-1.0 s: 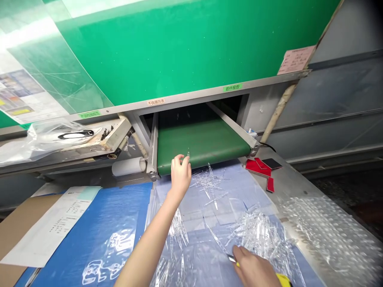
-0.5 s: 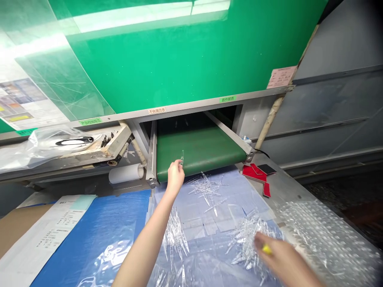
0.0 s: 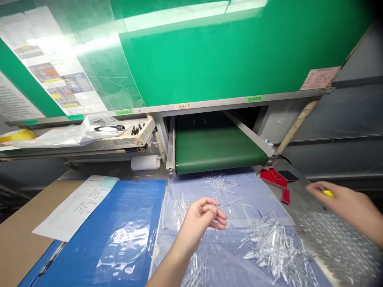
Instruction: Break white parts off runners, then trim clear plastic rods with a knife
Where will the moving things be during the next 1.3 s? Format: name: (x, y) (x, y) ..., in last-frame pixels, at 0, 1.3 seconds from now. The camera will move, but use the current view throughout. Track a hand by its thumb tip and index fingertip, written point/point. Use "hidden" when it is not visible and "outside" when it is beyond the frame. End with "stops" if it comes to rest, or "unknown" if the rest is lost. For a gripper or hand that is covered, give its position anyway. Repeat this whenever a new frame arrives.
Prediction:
yellow utility knife: (329, 193) (245, 273)
clear plastic rod: (215, 211) (214, 269)
left hand: (219, 207)/(220, 206) (213, 253)/(219, 257)
right hand: (292, 190)/(294, 195) (237, 277)/outside

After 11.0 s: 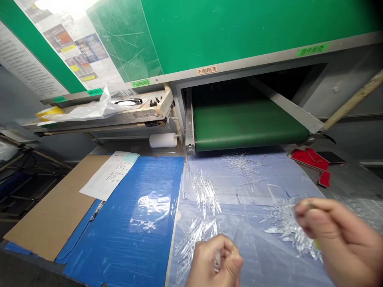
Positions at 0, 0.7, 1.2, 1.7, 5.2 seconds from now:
yellow utility knife: (317, 239) (248, 239) (266, 240) (262, 237) hidden
clear plastic rod: hidden hidden (247, 250) (243, 247) (241, 242)
left hand: (246, 251)/(240, 271) (196, 249)/(197, 235) (248, 261)/(252, 261) (253, 251)/(253, 262) (252, 248)/(246, 260)
right hand: (290, 213)/(285, 212) (233, 237)/(230, 235) (237, 230)/(248, 240) (233, 224)/(245, 234) unknown

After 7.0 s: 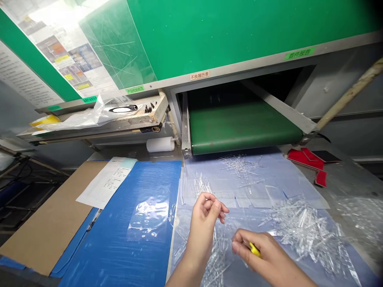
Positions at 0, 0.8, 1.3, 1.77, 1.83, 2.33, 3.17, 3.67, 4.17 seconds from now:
yellow utility knife: (256, 250) (268, 268) (271, 256) (268, 255) (268, 256) (269, 254) (267, 247) (266, 245) (266, 243)
clear plastic rod: (215, 223) (231, 228) (244, 214) (241, 212) (241, 212) (243, 212) (242, 207) stops
bunch of clear plastic rods: hidden hidden (202, 197) (202, 195) (200, 194) (192, 195) (189, 194) (209, 189) (198, 190)
left hand: (220, 200)/(220, 205) (240, 226)/(241, 220) (201, 194)/(199, 188) (203, 189)/(200, 187) (202, 189)/(199, 187) (195, 188)/(197, 188) (192, 189)/(195, 188) (211, 190)/(207, 187) (199, 179)/(202, 181)
right hand: (229, 241)/(237, 256) (238, 257)/(239, 283) (239, 234)/(249, 251) (240, 235)/(246, 253) (240, 235)/(246, 252) (241, 235)/(247, 252) (240, 230)/(244, 245) unknown

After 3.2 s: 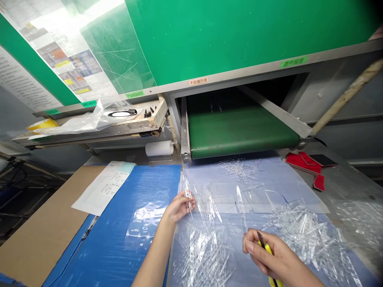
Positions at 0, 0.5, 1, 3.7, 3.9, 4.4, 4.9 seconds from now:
yellow utility knife: (269, 256) (268, 254) (268, 252) (271, 241) (288, 241) (264, 224) (263, 225)
clear plastic rod: (242, 214) (242, 213) (242, 213) (248, 208) (258, 216) (247, 255) (245, 262)
bunch of clear plastic rods: (189, 199) (208, 195) (197, 195) hidden (209, 247) (219, 246) (216, 242)
left hand: (192, 194)/(194, 194) (210, 195)/(206, 192) (198, 184)/(201, 186) unknown

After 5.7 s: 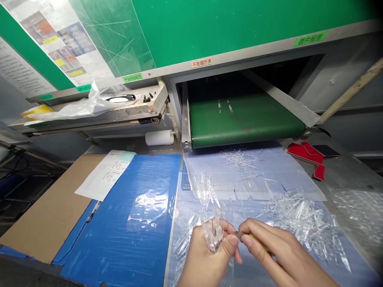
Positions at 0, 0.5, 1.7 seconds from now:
yellow utility knife: (256, 242) (259, 241) (246, 236)
bunch of clear plastic rods: (212, 231) (218, 239) (199, 235)
left hand: (240, 230)/(236, 240) (239, 235)/(236, 250) (210, 243)/(212, 241)
right hand: (241, 238)/(246, 259) (239, 238)/(243, 256) (227, 232)/(228, 234)

